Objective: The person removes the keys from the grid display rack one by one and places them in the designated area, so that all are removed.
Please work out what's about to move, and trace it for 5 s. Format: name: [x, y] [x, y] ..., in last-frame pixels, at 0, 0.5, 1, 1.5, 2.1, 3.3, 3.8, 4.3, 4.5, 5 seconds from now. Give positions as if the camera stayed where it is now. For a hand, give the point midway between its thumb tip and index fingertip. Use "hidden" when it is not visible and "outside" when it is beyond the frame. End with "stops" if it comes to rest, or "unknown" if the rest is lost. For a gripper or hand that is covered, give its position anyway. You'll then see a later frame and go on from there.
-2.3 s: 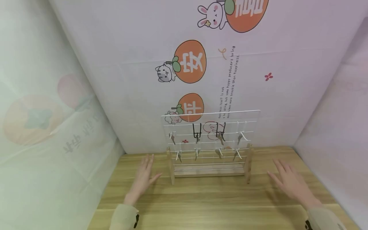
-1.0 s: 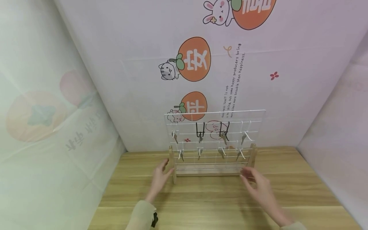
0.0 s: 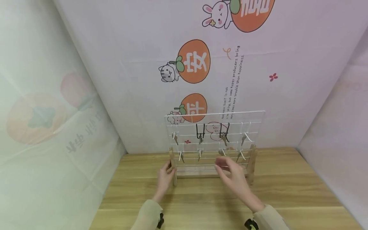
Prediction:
right hand: [220, 164] [210, 157] [198, 151] [189, 149] [183, 141] [179, 137] [178, 137] [177, 137] stops

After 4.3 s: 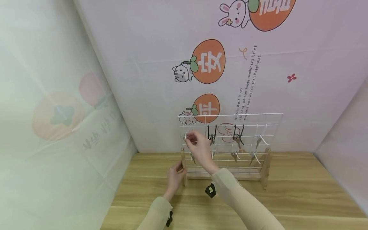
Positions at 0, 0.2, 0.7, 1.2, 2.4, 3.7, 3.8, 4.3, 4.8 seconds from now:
silver key: [184, 142] [184, 143] [184, 144] [184, 146] [193, 173] [195, 196] stops
right hand: [190, 138] [189, 138] [189, 140] [190, 142] [198, 171] [201, 193] stops

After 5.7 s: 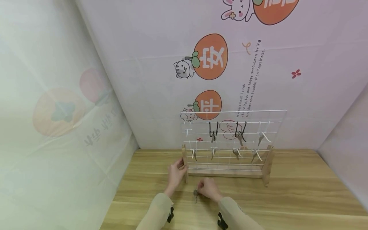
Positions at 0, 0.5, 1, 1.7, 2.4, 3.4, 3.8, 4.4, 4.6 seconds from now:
right hand: [202, 191] [203, 192] [204, 192] [209, 180] [217, 159] [220, 136] stops

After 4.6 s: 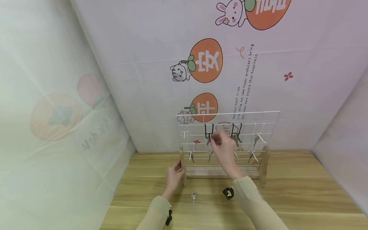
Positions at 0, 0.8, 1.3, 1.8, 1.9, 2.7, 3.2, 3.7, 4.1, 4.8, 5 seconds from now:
silver key: [209, 140] [208, 142] [207, 144] [208, 147] [208, 148] [206, 161] [207, 178] [211, 189] [210, 195] [205, 196] [204, 196]
right hand: [216, 138] [214, 140] [214, 142] [214, 143] [214, 144] [213, 157] [212, 173] [215, 184] [214, 188] [209, 190] [208, 190]

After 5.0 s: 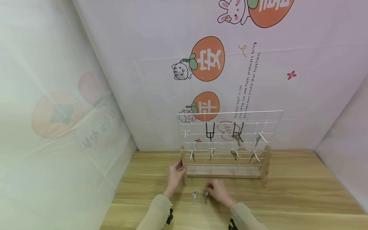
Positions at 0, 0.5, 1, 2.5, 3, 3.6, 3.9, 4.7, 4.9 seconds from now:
right hand: [209, 190] [208, 191] [208, 191] [211, 192] [214, 189] [219, 178] [227, 167] [244, 143] [244, 141]

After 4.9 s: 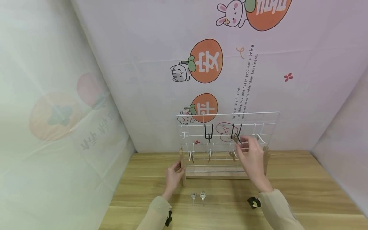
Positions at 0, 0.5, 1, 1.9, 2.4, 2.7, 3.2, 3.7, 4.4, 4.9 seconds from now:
silver key: [236, 139] [236, 139] [235, 138] [234, 139] [234, 140] [234, 140] [233, 141] [235, 145] [238, 148] [235, 157]
right hand: [243, 142] [241, 138] [240, 137] [240, 136] [241, 139] [241, 139] [240, 139] [241, 141] [245, 144] [241, 153]

